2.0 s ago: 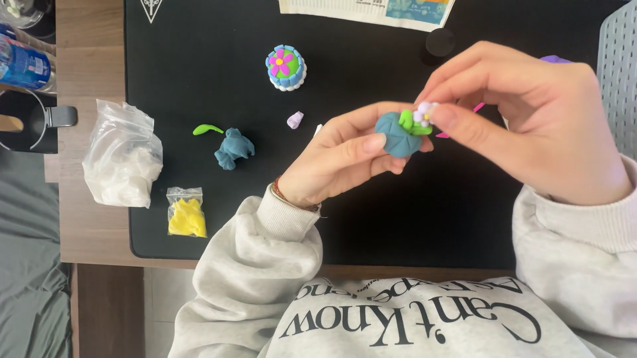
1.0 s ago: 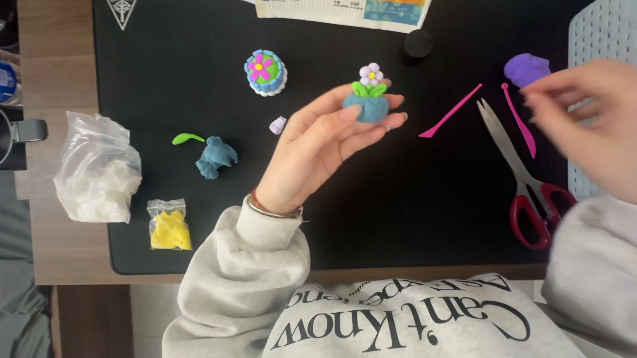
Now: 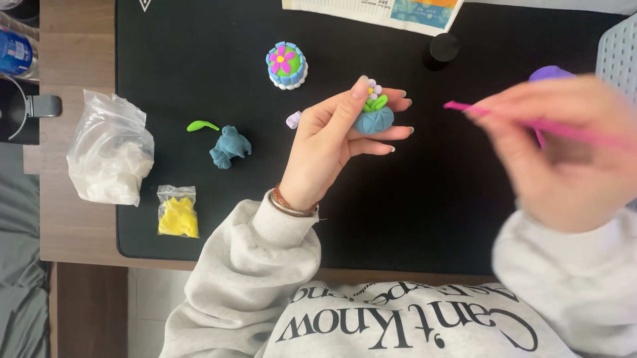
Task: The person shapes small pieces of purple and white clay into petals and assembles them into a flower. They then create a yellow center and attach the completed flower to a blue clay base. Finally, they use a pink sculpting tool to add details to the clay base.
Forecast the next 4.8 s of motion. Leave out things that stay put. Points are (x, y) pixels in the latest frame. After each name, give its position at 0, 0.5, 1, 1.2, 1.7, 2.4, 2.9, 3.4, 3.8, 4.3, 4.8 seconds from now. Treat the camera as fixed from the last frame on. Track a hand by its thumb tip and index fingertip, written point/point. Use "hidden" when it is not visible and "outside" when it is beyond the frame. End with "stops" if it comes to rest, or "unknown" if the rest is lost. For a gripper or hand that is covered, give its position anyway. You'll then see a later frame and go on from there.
clay flower on blue base: (374, 110) (377, 119) (376, 121) (378, 121) (377, 123) (378, 123) (383, 112) (391, 99) (392, 103) (382, 100) (374, 98)
pink ball-tipped sculpting tool: (542, 125) (429, 146) (422, 147) (430, 150) (425, 150) (428, 151) (496, 124) (551, 99) (554, 93) (539, 92) (507, 98)
left hand: (362, 87)/(400, 98) (368, 95)/(401, 106) (368, 95)/(401, 113) (368, 96)/(403, 114) (370, 98)/(403, 115) (371, 98)/(404, 116) (359, 93)/(402, 79) (376, 126)/(401, 77) (377, 129)/(390, 94) (352, 103)/(387, 78) (346, 91)/(393, 73)
right hand: (482, 103)/(483, 109) (409, 118)/(404, 122) (404, 123)/(397, 125) (407, 124)/(403, 125) (402, 123)/(397, 128) (405, 124)/(402, 128) (472, 104)/(463, 108) (542, 84)/(520, 92) (541, 79)/(518, 89) (524, 81)/(513, 87) (516, 88)/(489, 96)

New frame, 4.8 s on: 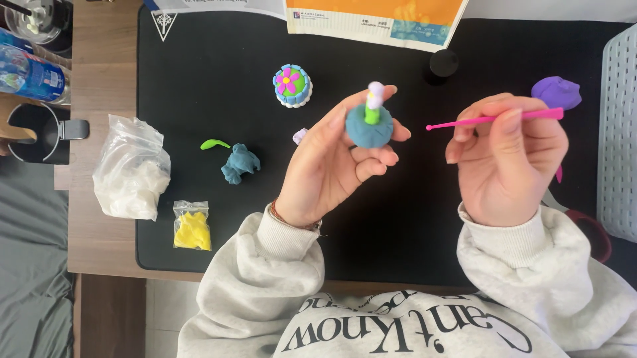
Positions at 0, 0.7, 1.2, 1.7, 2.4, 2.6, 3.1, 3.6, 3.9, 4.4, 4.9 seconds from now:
clay flower on blue base: (370, 119) (380, 116) (383, 119) (390, 124) (385, 124) (384, 127) (384, 127) (386, 130) (388, 130) (388, 125) (392, 127)
pink ball-tipped sculpting tool: (496, 119) (454, 137) (444, 168) stops
pink serrated sculpting knife: (558, 173) (558, 173) (558, 173) (554, 131) (465, 137) (443, 140) (448, 144) (436, 147) (443, 140) (453, 144) (445, 145)
left hand: (342, 115)/(389, 95) (378, 129)/(389, 94) (373, 127)/(389, 101) (380, 134)/(391, 107) (376, 131)/(380, 109) (375, 131)/(378, 110) (377, 131)/(380, 110) (380, 134)/(382, 113) (380, 134)/(384, 112) (379, 131)/(381, 110) (383, 136)/(386, 114)
right hand: (507, 108)/(481, 115) (442, 135)/(443, 126) (450, 161)/(452, 150) (551, 151)/(551, 131) (447, 128)/(450, 129) (432, 130)/(437, 133) (434, 129)/(436, 124) (426, 123)/(430, 126) (433, 118)/(437, 118) (432, 125)/(441, 124) (430, 125)/(432, 126)

